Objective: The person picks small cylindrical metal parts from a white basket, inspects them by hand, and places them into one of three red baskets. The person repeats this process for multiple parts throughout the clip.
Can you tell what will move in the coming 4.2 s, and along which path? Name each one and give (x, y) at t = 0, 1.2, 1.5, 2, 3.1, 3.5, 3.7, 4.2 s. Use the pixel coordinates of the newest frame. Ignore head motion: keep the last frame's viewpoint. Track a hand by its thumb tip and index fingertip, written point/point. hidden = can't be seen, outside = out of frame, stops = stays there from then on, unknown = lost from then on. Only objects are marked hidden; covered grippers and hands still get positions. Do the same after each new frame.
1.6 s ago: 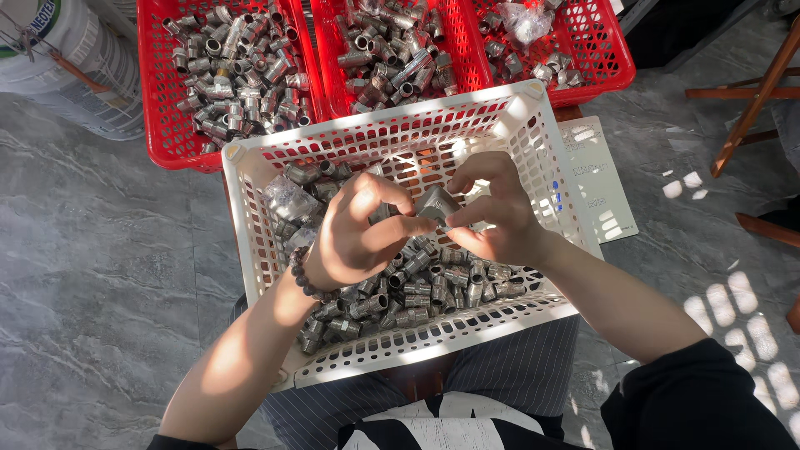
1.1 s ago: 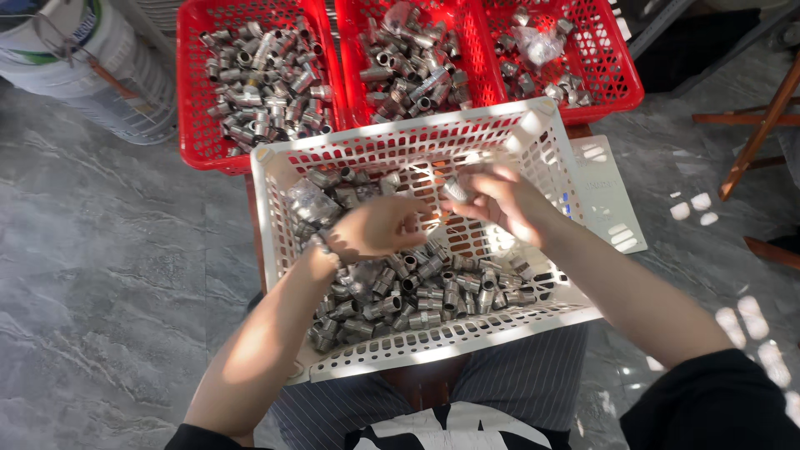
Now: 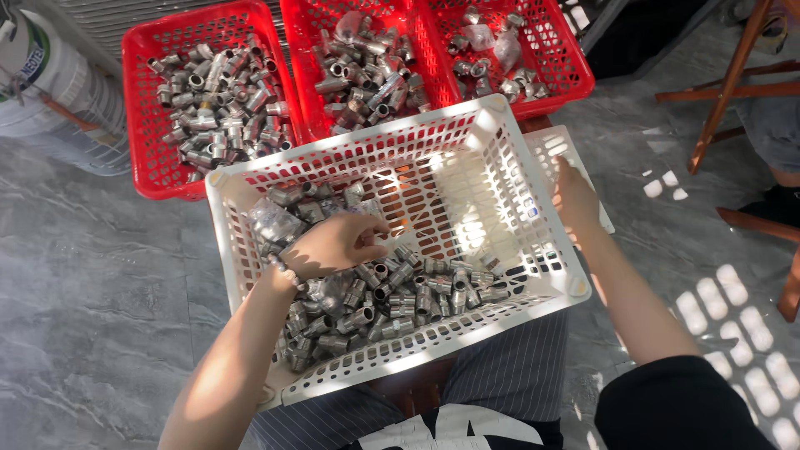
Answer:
blue and white pen: hidden (619, 193) (638, 217) (638, 215) (559, 214) (522, 214) hidden hidden
left hand: (385, 250)/(389, 237) (378, 251)/(379, 238) (382, 254)/(382, 242) (380, 255)/(381, 242) (375, 255)/(376, 243) (373, 250)/(373, 237) stops
right hand: (548, 183)/(557, 156) (611, 183)/(604, 172) (594, 185)/(597, 194) (589, 193)/(594, 202) (560, 178)/(563, 156) (502, 158)/(496, 145) (428, 228)/(412, 220) (431, 245)/(436, 242)

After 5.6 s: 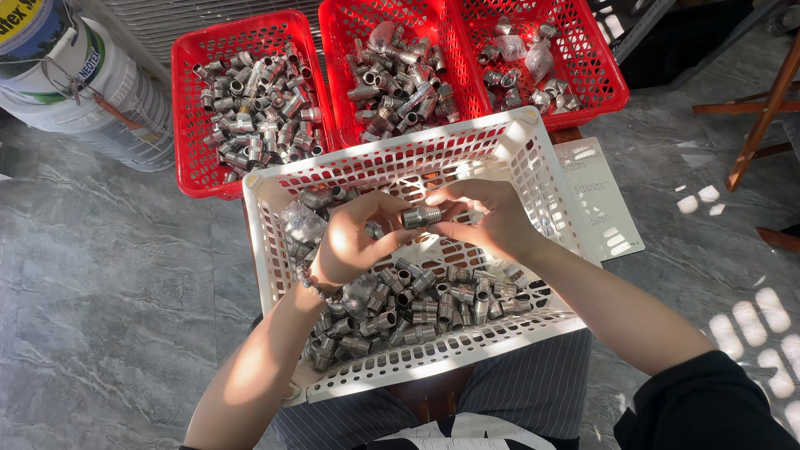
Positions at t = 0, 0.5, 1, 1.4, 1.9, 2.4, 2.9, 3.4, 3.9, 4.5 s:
straight threaded metal fitting: (421, 216) (422, 235) (421, 233) (417, 211) (425, 214) hidden hidden hidden hidden hidden
left hand: (414, 235)/(406, 210) (428, 246)/(422, 212) (420, 230)/(418, 204) (407, 229)/(416, 204) (417, 216)/(420, 202) (412, 265)/(404, 254) (407, 269)/(404, 256) stops
right hand: (436, 227)/(433, 196) (421, 238)/(425, 210) (418, 243)/(418, 221) (430, 223)/(428, 202) (432, 221)/(420, 202) (460, 268)/(475, 260) (447, 150)/(430, 136) (567, 209)/(554, 222) (555, 224)/(542, 231) (643, 229)/(664, 202)

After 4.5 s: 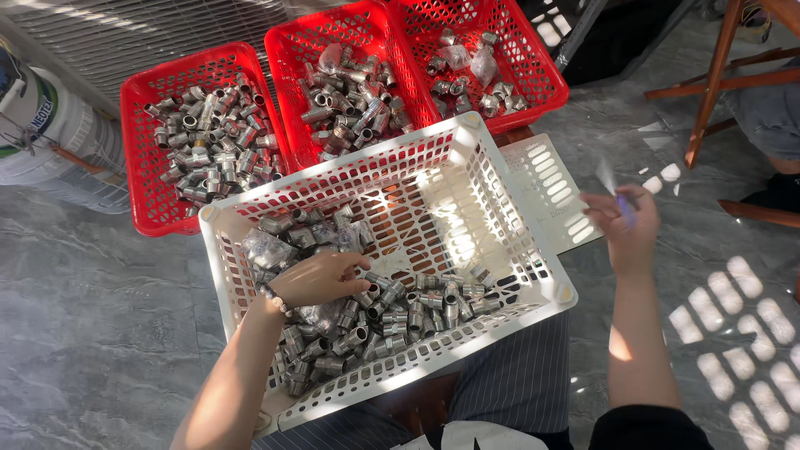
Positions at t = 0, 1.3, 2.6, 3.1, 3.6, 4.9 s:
blue and white pen: (619, 198) (614, 220) (595, 168) (592, 167) (535, 197) (530, 208)
left hand: (368, 282)/(369, 272) (364, 283)/(364, 273) (368, 284)/(372, 275) (369, 283)/(372, 274) (370, 287)/(370, 272) (377, 265)/(374, 249)
right hand: (595, 217)/(612, 189) (570, 189)/(579, 194) (552, 152)/(559, 160) (549, 155)/(555, 161) (524, 174)/(520, 161) (371, 246)/(375, 218)

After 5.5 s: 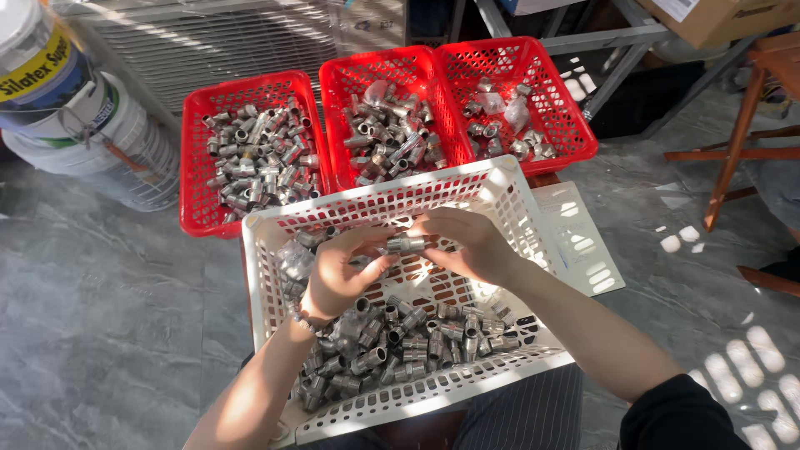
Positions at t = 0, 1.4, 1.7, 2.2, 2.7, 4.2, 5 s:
blue and white pen: (559, 252) hidden hidden hidden hidden (619, 225) (607, 216)
straight threaded metal fitting: (405, 245) (402, 242) (406, 254) (362, 217) hidden hidden hidden
left hand: (394, 261)/(395, 232) (395, 259)/(388, 233) (397, 257)/(397, 233) (355, 219)/(350, 207) (386, 258)/(390, 236) (384, 259)/(394, 250) (384, 259)/(393, 250)
right hand: (421, 250)/(414, 231) (414, 250)/(408, 226) (409, 261)/(404, 242) (430, 240)/(421, 220) (528, 199)/(531, 199) (596, 200)/(592, 201) (570, 200)/(577, 207)

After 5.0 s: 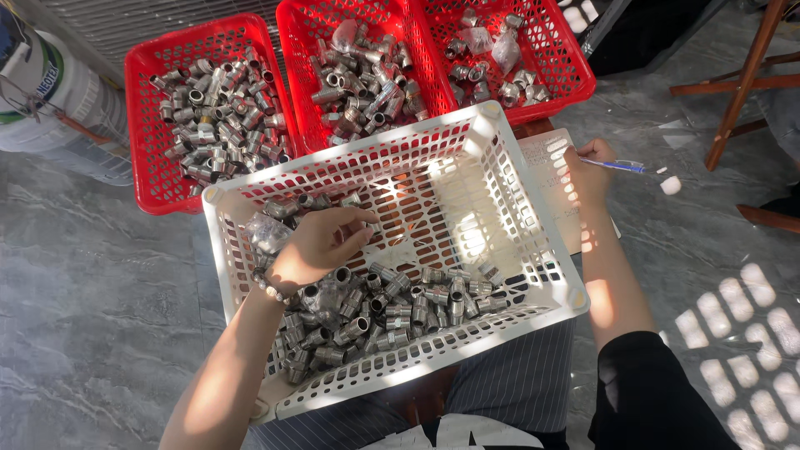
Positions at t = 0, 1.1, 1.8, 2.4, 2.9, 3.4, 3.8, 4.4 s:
blue and white pen: (610, 164) (540, 195) stops
chunky metal elbow fitting: hidden hidden hidden (364, 233) (384, 236) (390, 245) (389, 237) (387, 213)
left hand: (366, 230)/(375, 219) (331, 241)/(340, 228) (333, 244)/(329, 231) (362, 250)/(357, 243) (383, 253)/(378, 230) (384, 245)/(384, 207) (374, 258)/(378, 221) (374, 232)/(370, 208)
right hand: (570, 148)/(578, 155) (573, 119)/(583, 96) (399, 241)/(401, 235) (404, 227)/(412, 204) (399, 244)/(400, 213) (392, 255)/(396, 231) (398, 235)/(407, 217) (397, 228)/(388, 197)

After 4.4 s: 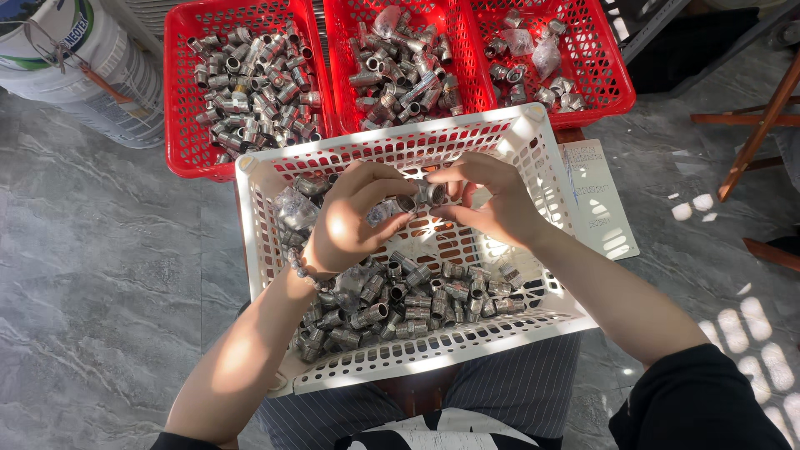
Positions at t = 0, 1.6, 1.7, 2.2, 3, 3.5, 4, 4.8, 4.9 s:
blue and white pen: (574, 189) hidden (582, 217) (645, 213) (660, 243) (676, 245) (668, 239) (669, 234) (634, 231)
left hand: (416, 211)/(416, 187) (389, 195)/(385, 153) (389, 196)/(387, 159) (390, 195)/(391, 168) (394, 196)/(397, 184) (394, 198)/(396, 186) (395, 200)/(398, 188) (394, 215)/(400, 205) (396, 228)/(401, 220)
right hand: (436, 211)/(432, 179) (587, 185)/(590, 187) (596, 178)/(602, 177) (647, 197)/(665, 192) (624, 202)/(623, 204) (630, 204)/(635, 216) (620, 214)/(623, 219) (617, 195)/(623, 208) (597, 194)/(608, 196)

